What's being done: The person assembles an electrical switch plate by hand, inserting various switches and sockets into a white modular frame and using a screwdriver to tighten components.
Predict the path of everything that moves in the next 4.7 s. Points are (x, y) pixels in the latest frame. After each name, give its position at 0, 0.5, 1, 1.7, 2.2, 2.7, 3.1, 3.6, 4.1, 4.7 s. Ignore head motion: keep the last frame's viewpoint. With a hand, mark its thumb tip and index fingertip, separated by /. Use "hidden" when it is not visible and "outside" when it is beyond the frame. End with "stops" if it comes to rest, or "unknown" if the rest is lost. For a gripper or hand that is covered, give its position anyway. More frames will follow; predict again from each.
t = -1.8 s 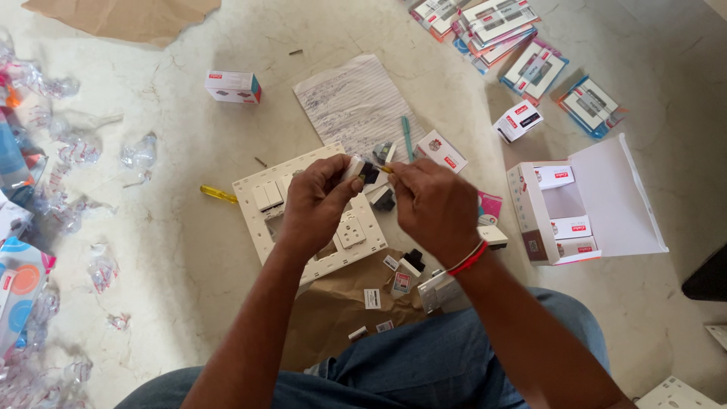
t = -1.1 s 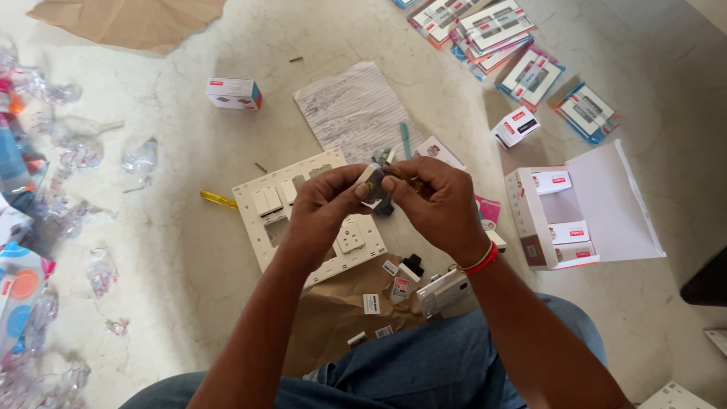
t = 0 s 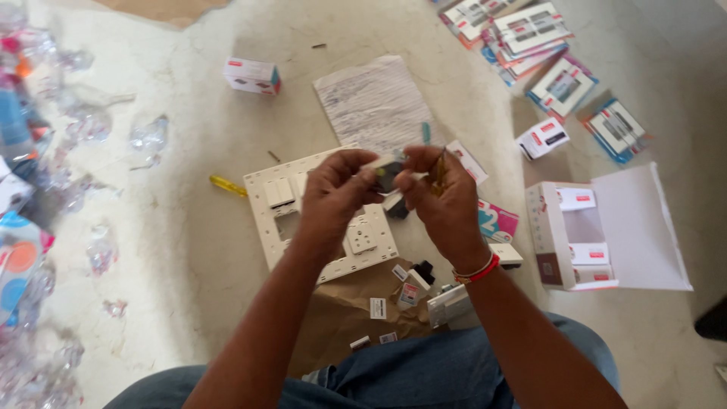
yellow tester screwdriver: (440, 170) (446, 175) (445, 171) (446, 177) (447, 160) (428, 175) (401, 187) (434, 175) (471, 160) (521, 148)
black and white switch module: (387, 175) (398, 179) (402, 182) (399, 185) (383, 180) (370, 174) (378, 184) (380, 185) (396, 184) (395, 180)
clear plastic wrapper: (392, 168) (402, 172) (405, 173) (402, 176) (396, 175) (378, 175) (381, 179) (385, 184) (413, 173) (394, 177)
left hand: (370, 168)/(377, 159) (406, 197)/(394, 164) (404, 201)/(392, 163) (410, 206)/(393, 159) (373, 178)/(387, 164) (374, 182)/(370, 169) (371, 188)/(370, 172) (381, 184)/(382, 171) (405, 209)/(407, 162) (396, 194)/(399, 171)
right hand: (409, 171)/(408, 160) (416, 168)/(416, 171) (415, 166)/(413, 160) (415, 171)/(407, 169) (415, 163)/(404, 167) (389, 185)/(382, 167) (375, 198)/(372, 176) (398, 181)/(391, 174) (428, 158)/(418, 154) (477, 136)/(476, 128)

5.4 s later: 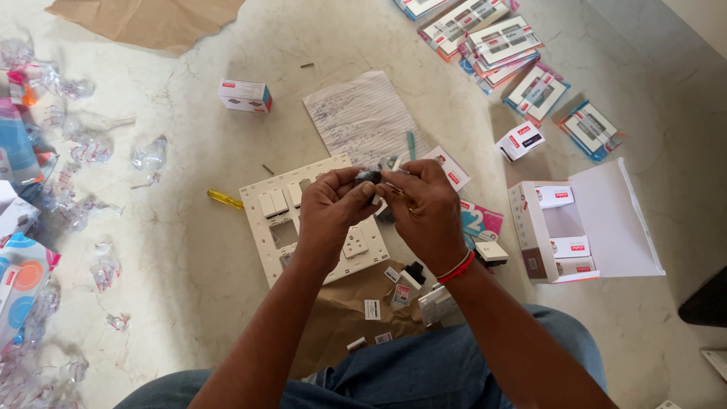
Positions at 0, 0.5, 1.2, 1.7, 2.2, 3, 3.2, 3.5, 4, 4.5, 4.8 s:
yellow tester screwdriver: (407, 200) (417, 188) (430, 171) (434, 169) (464, 154) (427, 178) (406, 189) (383, 202) (411, 167) (399, 184) (405, 190)
black and white switch module: (369, 178) (375, 184) (376, 186) (372, 195) (367, 221) (440, 209) (461, 205) stops
black and white switch module: (384, 214) (384, 214) (384, 214) (384, 214) (384, 214) (384, 214) (384, 214) (375, 217) (362, 191) (351, 174) (344, 179)
clear plastic wrapper: (370, 175) (376, 178) (387, 176) (388, 180) (429, 167) (328, 174) (43, 192) hidden hidden hidden hidden
clear plastic wrapper: (384, 214) (384, 214) (384, 214) (384, 214) (384, 214) (384, 214) (384, 214) (375, 217) (369, 191) (354, 174) (349, 177)
left hand: (368, 185)/(366, 172) (373, 189)/(374, 170) (373, 183)/(385, 178) (366, 181)/(380, 181) (386, 237)/(374, 230) (312, 174)/(324, 168) (89, 164)/(92, 183) (239, 162)/(230, 159) (376, 195)/(382, 192) (354, 173)/(361, 176) (370, 177)/(357, 182)
right hand: (382, 187)/(385, 168) (400, 167)/(402, 171) (400, 170)/(398, 175) (401, 172)/(398, 165) (440, 165)/(434, 146) (407, 202)/(396, 190) (403, 198)/(402, 186) (376, 222)/(391, 201) (387, 177)/(383, 177) (387, 184)/(384, 173) (379, 187)/(375, 178)

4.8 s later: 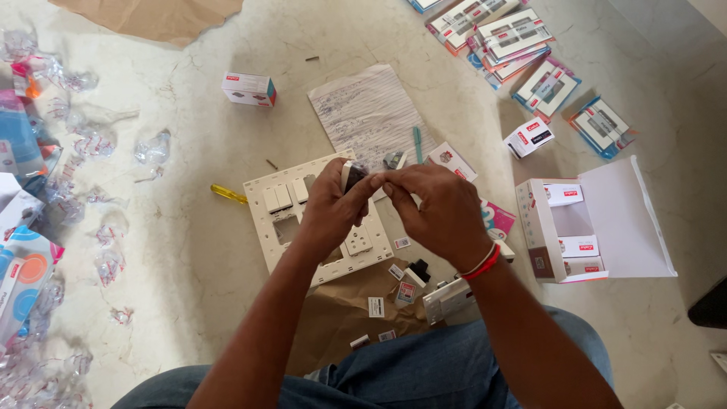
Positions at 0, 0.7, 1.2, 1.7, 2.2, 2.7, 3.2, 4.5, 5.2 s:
yellow tester screwdriver: (413, 189) (424, 201) (432, 209) (435, 187) (438, 163) (419, 180) (446, 172) (414, 178) (432, 170)
black and white switch module: (354, 176) (352, 180) (372, 213) (380, 213) (378, 202) (372, 208) (396, 192) (368, 180) (377, 183)
clear plastic wrapper: (359, 174) (354, 178) (376, 208) (381, 208) (392, 189) (378, 188) (409, 175) (385, 174) (392, 183)
left hand: (378, 175)/(365, 180) (376, 178)/(365, 202) (363, 177)/(381, 216) (360, 169)/(377, 223) (380, 182)/(379, 203) (361, 166)/(372, 195) (407, 211)/(396, 192) (376, 190)/(364, 172) (364, 179)/(374, 168)
right hand: (388, 185)/(383, 176) (382, 190)/(384, 177) (406, 172)/(398, 161) (383, 189)/(388, 191) (407, 165)/(401, 178) (385, 190)/(378, 182) (413, 162)/(405, 176) (375, 190)/(381, 171) (398, 169)/(394, 176)

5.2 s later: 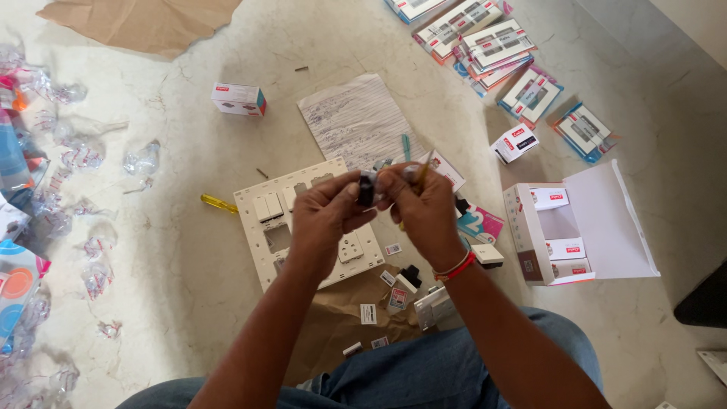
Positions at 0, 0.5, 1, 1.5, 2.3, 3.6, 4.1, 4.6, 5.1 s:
yellow tester screwdriver: (420, 174) (483, 156) (441, 171) hidden hidden hidden hidden hidden hidden
black and white switch module: (366, 189) (369, 195) (398, 228) hidden hidden hidden hidden hidden hidden
black and white switch module: (383, 168) (383, 168) (383, 168) (383, 168) (380, 175) (381, 200) (352, 172) (353, 175) (359, 186)
clear plastic wrapper: (381, 187) (432, 159) (415, 168) (358, 203) hidden hidden hidden hidden hidden
clear plastic wrapper: (383, 168) (383, 168) (383, 168) (383, 168) (380, 175) (381, 200) (352, 172) (353, 175) (360, 181)
left hand: (353, 184)/(363, 173) (359, 193)/(368, 191) (384, 224)/(362, 190) (357, 199)/(363, 191) (244, 157)/(248, 149) (372, 202)/(371, 184) (350, 180)/(353, 158) (350, 175)/(349, 169) (365, 182)/(354, 191)
right hand: (387, 174)/(383, 181) (451, 141)/(446, 146) (411, 166)/(409, 167) (355, 214)/(352, 185) (375, 182)/(387, 161) (383, 193)/(382, 182) (372, 182)/(369, 164) (366, 185)/(372, 177) (374, 181)/(379, 178)

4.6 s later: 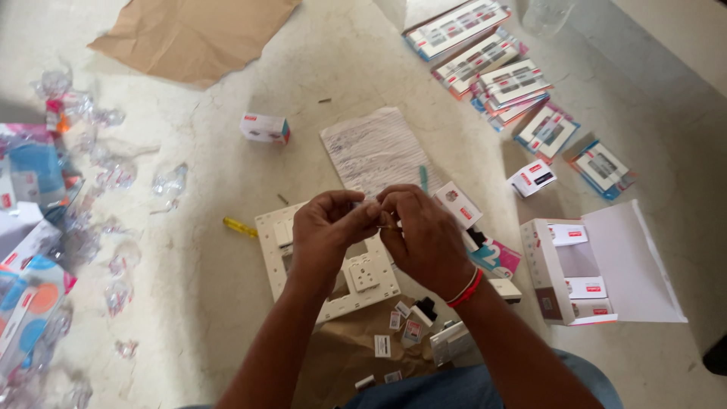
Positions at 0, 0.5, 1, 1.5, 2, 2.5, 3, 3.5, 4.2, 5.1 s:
black and white switch module: (370, 206) (376, 216) (381, 214) (362, 234) (359, 212) (367, 207) (343, 205) (373, 217) (363, 212) (355, 220)
clear plastic wrapper: (370, 206) (377, 211) (383, 217) (366, 231) (360, 206) (367, 205) (347, 232) (390, 207) (383, 216) (356, 229)
left hand: (368, 206)/(366, 199) (382, 212)/(370, 220) (379, 214)/(384, 212) (356, 212)/(366, 229) (348, 198)/(363, 212) (359, 205)/(358, 206) (325, 192)/(348, 192) (362, 220)/(370, 195) (359, 209)/(364, 196) (343, 193)/(354, 208)
right hand: (383, 216)/(389, 208) (390, 212)/(395, 209) (397, 206)/(395, 213) (376, 239)/(384, 235) (373, 222)/(390, 223) (378, 221)/(383, 199) (363, 243)/(363, 235) (400, 208)/(396, 193) (370, 230)/(377, 207) (354, 248)/(360, 220)

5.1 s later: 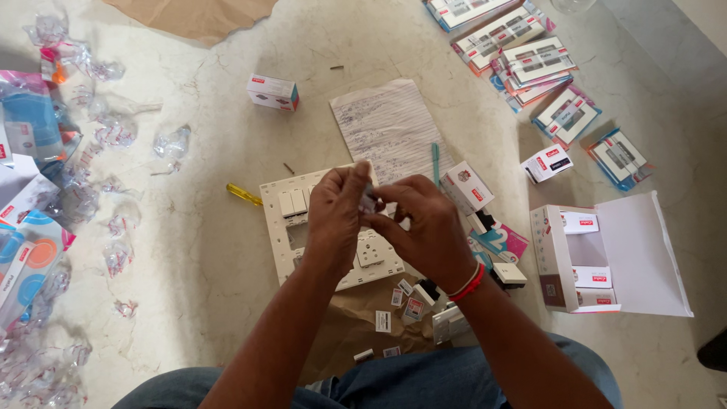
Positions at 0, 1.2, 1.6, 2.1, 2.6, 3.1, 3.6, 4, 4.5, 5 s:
yellow tester screwdriver: hidden hidden hidden hidden hidden hidden hidden hidden (398, 245) (408, 230)
black and white switch module: (368, 193) (407, 240) (409, 248) (409, 248) (409, 248) (409, 248) hidden hidden hidden hidden
small white switch carton: (467, 187) (467, 187) (467, 187) (467, 187) (463, 186) (475, 165) (387, 185) (367, 176) (399, 189) (389, 173)
clear plastic wrapper: (370, 202) (469, 145) (386, 188) hidden hidden hidden hidden hidden hidden hidden
left hand: (357, 163)/(367, 180) (420, 249)/(399, 224) (393, 198)/(394, 174) (170, 130)/(153, 118) (228, 136)/(215, 128) (259, 139)/(254, 132) (339, 149)/(377, 168) (307, 156)/(359, 154) (410, 217)/(387, 150) (394, 188)/(364, 128)
right hand: (367, 222)/(375, 193) (478, 139)/(474, 143) (406, 194)/(406, 185) (519, 167)/(528, 164) (464, 202)/(487, 185) (466, 188)/(496, 158) (376, 213)/(401, 170) (374, 208)/(382, 196) (427, 163)/(370, 170) (426, 177)/(381, 190)

